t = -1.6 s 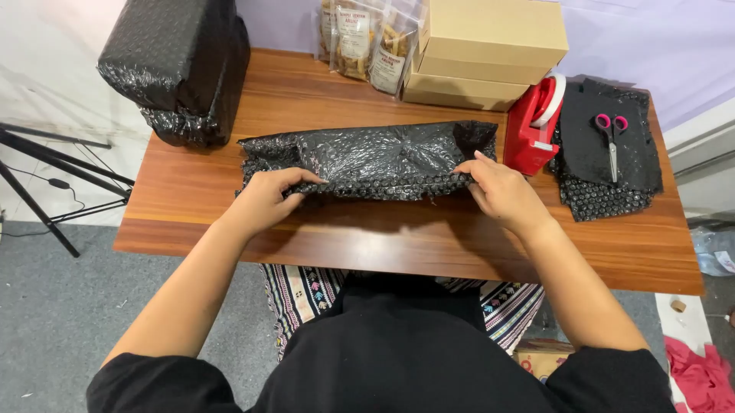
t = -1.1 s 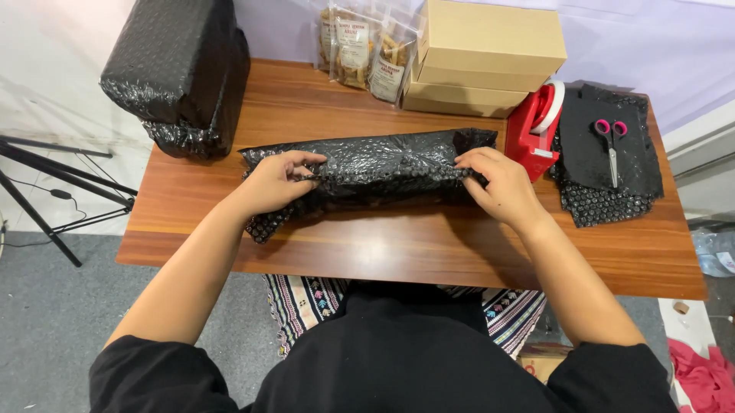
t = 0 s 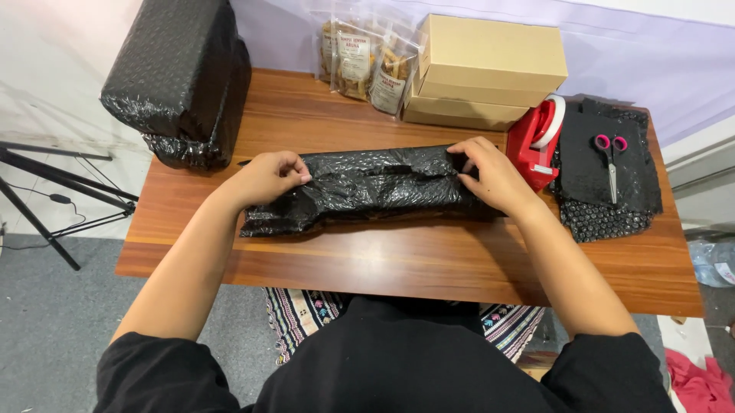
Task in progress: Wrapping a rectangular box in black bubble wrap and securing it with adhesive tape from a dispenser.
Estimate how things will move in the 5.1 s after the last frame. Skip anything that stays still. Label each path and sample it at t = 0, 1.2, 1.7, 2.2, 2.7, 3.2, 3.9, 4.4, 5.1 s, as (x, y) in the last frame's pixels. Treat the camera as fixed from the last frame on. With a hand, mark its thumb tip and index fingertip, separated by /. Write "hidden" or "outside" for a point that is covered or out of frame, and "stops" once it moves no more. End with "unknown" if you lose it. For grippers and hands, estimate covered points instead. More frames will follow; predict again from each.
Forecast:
box in black bubble wrap: (372, 186) (370, 183) (374, 181) (381, 192) stops
left hand: (305, 182)/(305, 181) (309, 178)/(306, 172) (352, 212)/(350, 190) (398, 212)/(360, 170) (404, 225)/(364, 163) (404, 226)/(366, 160) stops
right hand: (463, 176)/(451, 152) (410, 168)/(411, 142) (414, 174)/(422, 157) (415, 199)/(429, 187) (415, 213)/(425, 166) (409, 214)/(411, 170) (444, 207)/(444, 165) (552, 159)/(557, 157) (549, 160)/(551, 162)

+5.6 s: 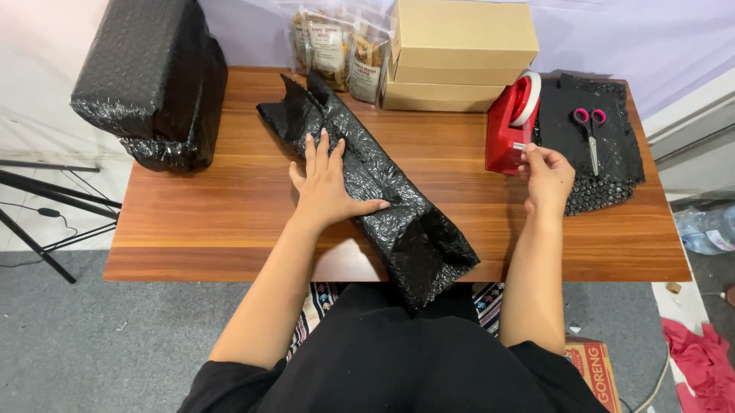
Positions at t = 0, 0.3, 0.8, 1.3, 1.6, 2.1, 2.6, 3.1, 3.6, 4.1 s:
strip of clear tape: (527, 138) (525, 145) (519, 153) (492, 159) (440, 141) (359, 108) (328, 115) (330, 119) (341, 120) (347, 124)
left hand: (388, 211)/(342, 144) (387, 213)/(342, 144) (386, 211)/(340, 142) (380, 184)/(342, 149) (369, 182)/(331, 133) (372, 188)/(334, 131) (371, 188)/(334, 131) (373, 188)/(333, 129) (373, 188)/(332, 129) (371, 189)/(333, 123)
right hand: (529, 146)/(528, 150) (524, 152)/(524, 155) (518, 157)/(518, 158) (493, 161)/(492, 158) (445, 141)/(439, 134) (369, 118)/(350, 88) (340, 128)/(319, 99) (340, 137)/(320, 102) (344, 138)/(345, 96) (355, 134)/(360, 112)

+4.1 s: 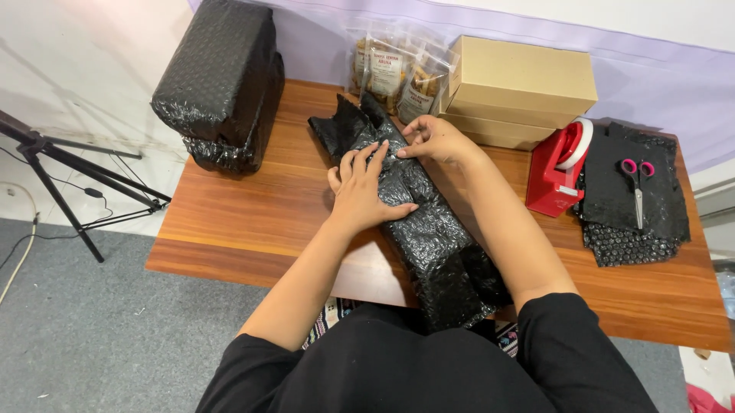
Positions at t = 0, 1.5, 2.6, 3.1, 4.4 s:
box in black bubble wrap: (404, 204) (389, 200) (380, 190) (376, 191) hidden
strip of clear tape: hidden hidden hidden (576, 177) (562, 194)
left hand: (415, 211)/(385, 143) (395, 210)/(331, 161) (393, 208)/(365, 166) (391, 209)/(363, 167) unknown
right hand: (400, 155)/(407, 134) (414, 208)/(414, 180) (470, 196)/(474, 166) (575, 184)/(578, 185) (560, 197)/(562, 195)

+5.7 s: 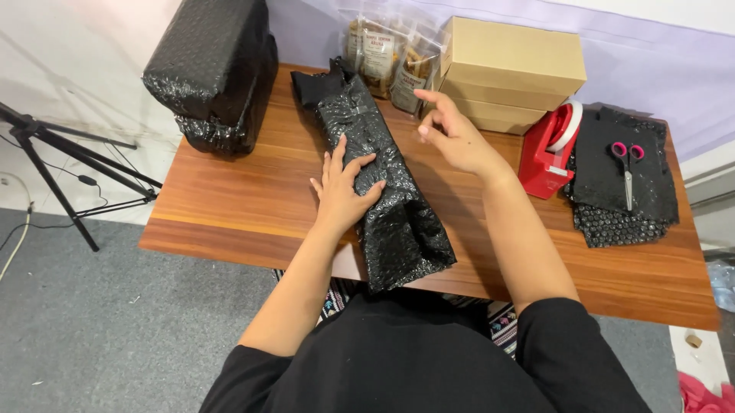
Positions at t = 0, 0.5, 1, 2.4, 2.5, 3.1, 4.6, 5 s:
strip of clear tape: (419, 112) (367, 112) (361, 119) (376, 131) (376, 132) (376, 135) hidden hidden
left hand: (384, 186)/(376, 159) (384, 187)/(376, 159) (384, 187)/(376, 160) (382, 185)/(375, 160) (382, 184)/(377, 150) (381, 183)/(373, 142) (378, 204)/(368, 173) (383, 210)/(375, 177)
right hand: (423, 129)/(417, 92) (374, 129)/(365, 96) (366, 138)/(357, 103) (381, 137)/(387, 119) (381, 135)/(387, 119) (379, 137)/(384, 121) (382, 200)/(389, 153) (417, 174)/(424, 146)

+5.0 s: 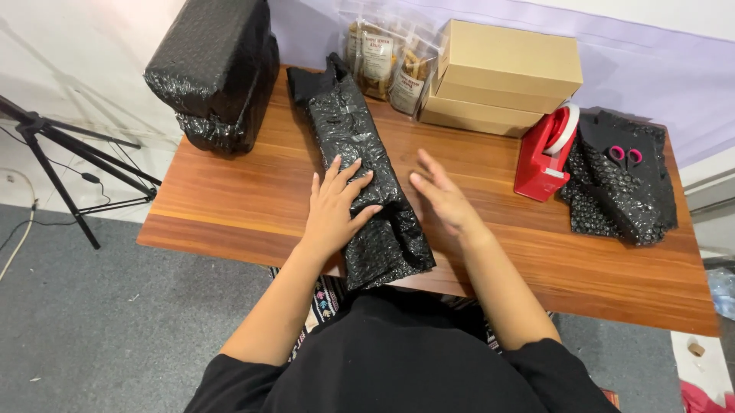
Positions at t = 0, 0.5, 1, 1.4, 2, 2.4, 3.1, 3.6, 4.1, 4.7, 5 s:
strip of clear tape: hidden (559, 157) (560, 158) (563, 160) (550, 181) (526, 192) (384, 157) (368, 169) (368, 159) (375, 164) (377, 168)
left hand: (379, 209)/(372, 176) (379, 208)/(373, 177) (379, 208)/(372, 178) (379, 208)/(372, 177) (378, 207)/(372, 176) (379, 207)/(377, 182) stops
right hand: (414, 174)/(421, 147) (560, 166)/(570, 170) (554, 165)/(552, 168) (562, 166)/(564, 168) (550, 182)/(547, 183) (526, 190)/(524, 191) (385, 155)/(379, 153) (366, 170)/(367, 168) (372, 173)/(371, 147) (374, 172)/(390, 150) (378, 171)/(389, 153)

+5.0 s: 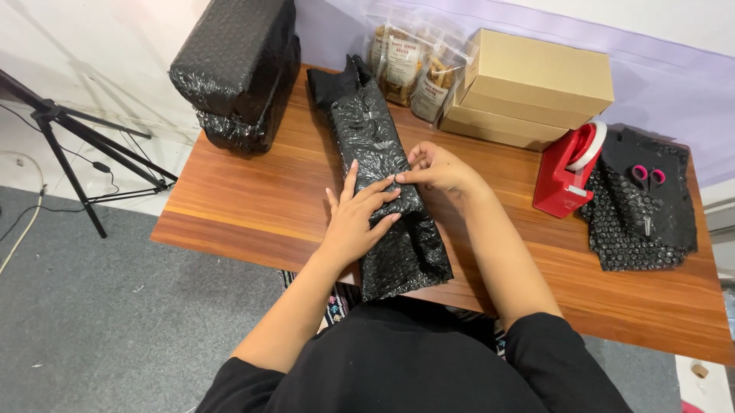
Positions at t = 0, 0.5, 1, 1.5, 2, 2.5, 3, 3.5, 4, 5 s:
left hand: (397, 217)/(399, 196) (399, 219)/(401, 197) (392, 209)/(398, 187) (396, 213)/(400, 192) (387, 232)/(390, 194) (396, 275)/(392, 256) (402, 269)/(397, 258) (414, 294)/(398, 250) (360, 252)/(354, 254) (379, 265)/(370, 263)
right hand: (398, 179)/(409, 160) (403, 171)/(408, 164) (402, 168)/(407, 163) (400, 171)/(406, 166) (399, 177)/(405, 177) (430, 158)/(436, 161) (427, 264)/(422, 260) (407, 271)/(412, 266) (424, 270)/(425, 250) (404, 287)/(395, 291)

